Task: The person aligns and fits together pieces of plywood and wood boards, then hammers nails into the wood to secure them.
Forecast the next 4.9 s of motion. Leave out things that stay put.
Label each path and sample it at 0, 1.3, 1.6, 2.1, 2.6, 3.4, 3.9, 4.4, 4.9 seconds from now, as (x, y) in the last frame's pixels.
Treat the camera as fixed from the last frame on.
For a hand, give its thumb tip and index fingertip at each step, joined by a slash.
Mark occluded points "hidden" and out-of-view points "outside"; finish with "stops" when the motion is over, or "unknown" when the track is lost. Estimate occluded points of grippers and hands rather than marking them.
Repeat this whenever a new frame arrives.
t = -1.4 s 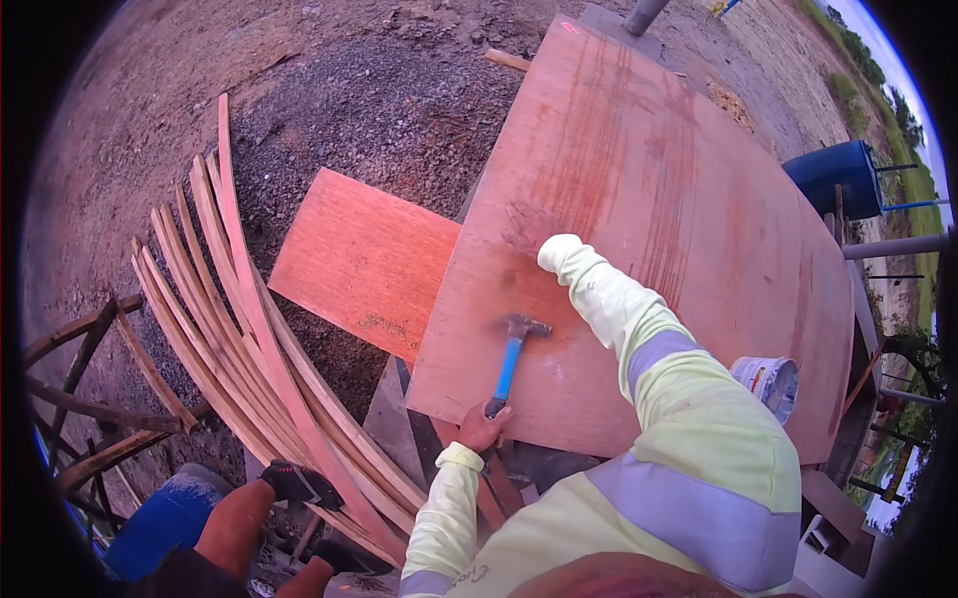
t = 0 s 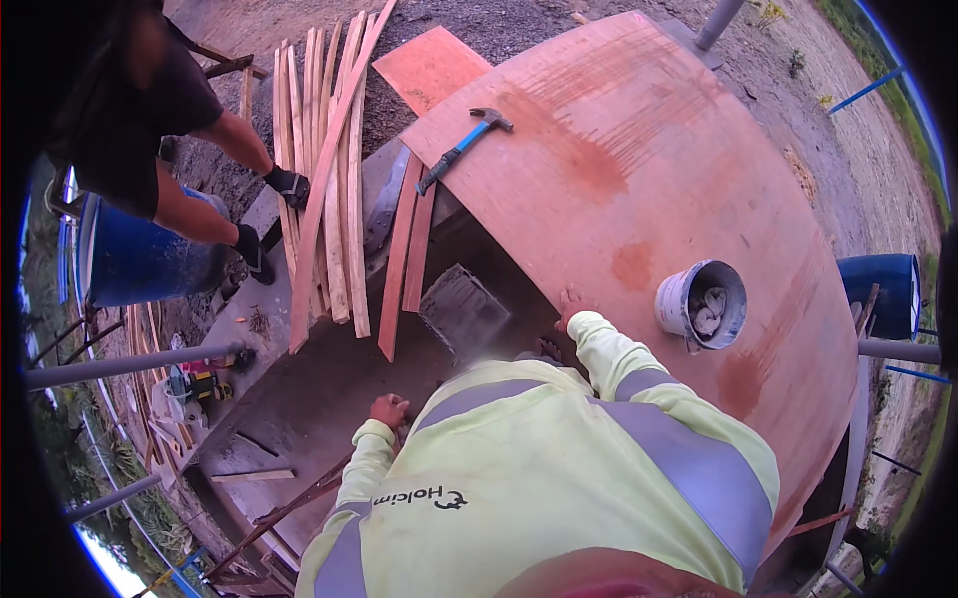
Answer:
large stained plywood sheet: (704, 239) (704, 239) (704, 239) (704, 239) (704, 239) (690, 263) (701, 296) (712, 285) (698, 301)
left hand: (410, 401)/(404, 400) (401, 390)/(399, 386) (414, 371)/(413, 368) (491, 377)/(488, 370) (563, 374)/(552, 369) (523, 269)/(518, 268) (535, 273)/(531, 278) (546, 285)/(541, 292) (535, 263)/(527, 266)
right hand: (560, 327)/(567, 291) (558, 455)/(562, 450) (550, 447)/(553, 444) (572, 470)/(573, 467) (633, 488)/(630, 484) (669, 420)/(656, 432) (663, 442)/(655, 447) (686, 456)/(682, 456) (642, 467)/(638, 463)

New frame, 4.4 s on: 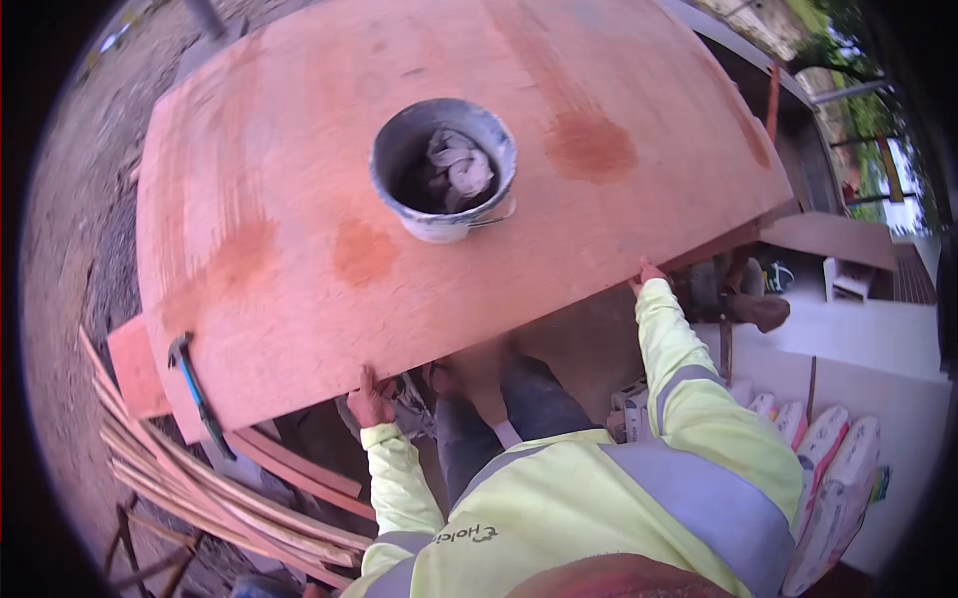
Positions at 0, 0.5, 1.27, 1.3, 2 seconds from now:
large stained plywood sheet: (472, 135) (481, 159) (509, 159) (515, 167) (539, 168)
left hand: (362, 367)/(372, 369) (333, 372)/(338, 376) (506, 399)/(492, 401) (508, 399)/(493, 400) (490, 334)/(488, 336)
right hand: (643, 256)/(641, 259) (629, 311)/(622, 313) (649, 314)/(642, 327) (656, 313)/(650, 326) (707, 309)/(692, 326)

